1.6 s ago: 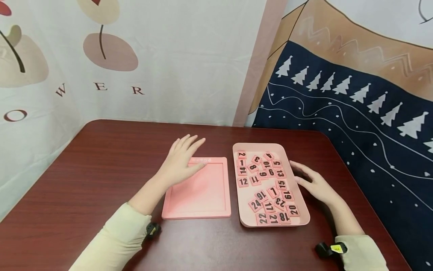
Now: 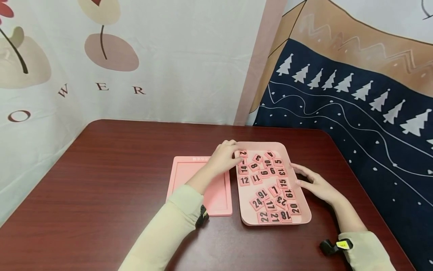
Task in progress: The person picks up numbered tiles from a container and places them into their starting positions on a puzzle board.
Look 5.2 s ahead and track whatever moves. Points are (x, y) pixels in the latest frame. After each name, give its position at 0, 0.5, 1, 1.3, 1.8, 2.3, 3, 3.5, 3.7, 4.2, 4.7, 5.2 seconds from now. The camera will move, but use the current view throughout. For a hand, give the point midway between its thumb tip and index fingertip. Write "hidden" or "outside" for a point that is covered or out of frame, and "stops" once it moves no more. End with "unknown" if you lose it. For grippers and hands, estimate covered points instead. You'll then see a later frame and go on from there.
pink number 1 tile: (243, 162) (243, 162) (243, 162) (243, 162) (243, 162) (245, 162) (242, 156) (224, 156) (212, 158) (190, 162) (183, 165) (181, 166)
left hand: (238, 154) (237, 157) (238, 159) (238, 160) (239, 161) (240, 161) (238, 155) (218, 155) (206, 158) (184, 163) (178, 167) (175, 168)

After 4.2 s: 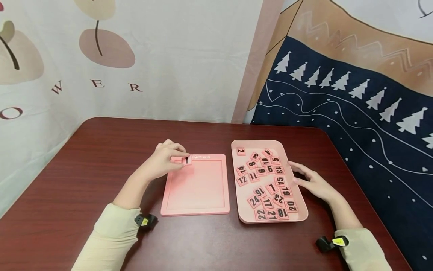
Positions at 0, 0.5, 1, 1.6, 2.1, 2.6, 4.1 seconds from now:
pink number 1 tile: (187, 160) (180, 164) (178, 164) (179, 164) hidden hidden (179, 163)
left hand: (182, 161) (175, 165) (172, 166) (172, 165) (186, 155) (218, 150) (237, 150)

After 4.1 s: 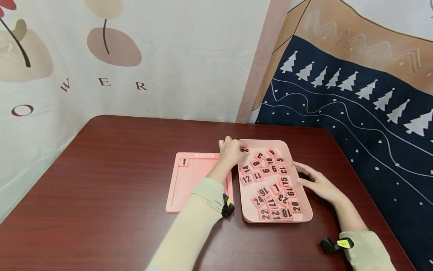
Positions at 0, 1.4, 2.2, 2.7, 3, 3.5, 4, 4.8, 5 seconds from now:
pink number 2 tile: (245, 151) (245, 147) (237, 148) (217, 155) (210, 160) (205, 171) (206, 174) (205, 174) (202, 168)
left hand: (241, 149) (245, 147) (236, 147) (217, 154) (208, 162) (203, 172) (204, 176) (201, 176) (196, 169)

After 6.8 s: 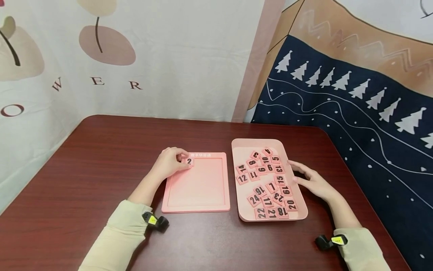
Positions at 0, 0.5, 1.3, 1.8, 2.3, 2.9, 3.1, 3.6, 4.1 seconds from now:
pink number 3 tile: (255, 155) (255, 155) (255, 155) (256, 154) (256, 153) (258, 157) (258, 156) (263, 150) (262, 147)
left hand: (184, 160) (216, 152) (256, 150) (253, 152) (251, 154) (251, 158) (252, 158) (257, 151) (257, 148)

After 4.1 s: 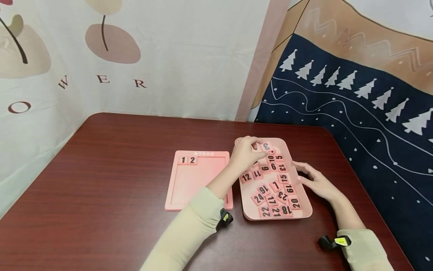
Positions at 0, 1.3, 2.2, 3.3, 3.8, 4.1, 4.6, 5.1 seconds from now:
pink number 3 tile: (266, 147) (207, 162) (203, 168) (204, 166) (205, 166) (203, 164) (202, 160) (202, 160)
left hand: (260, 147) (199, 165) (196, 169) (196, 172) (200, 169) (199, 166) (197, 162) (206, 157)

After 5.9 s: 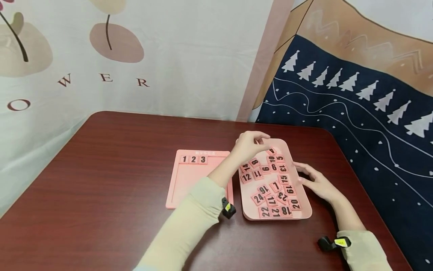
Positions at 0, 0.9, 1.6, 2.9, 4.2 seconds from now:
left hand: (265, 141) (268, 145) (266, 149) (264, 150) (267, 151)

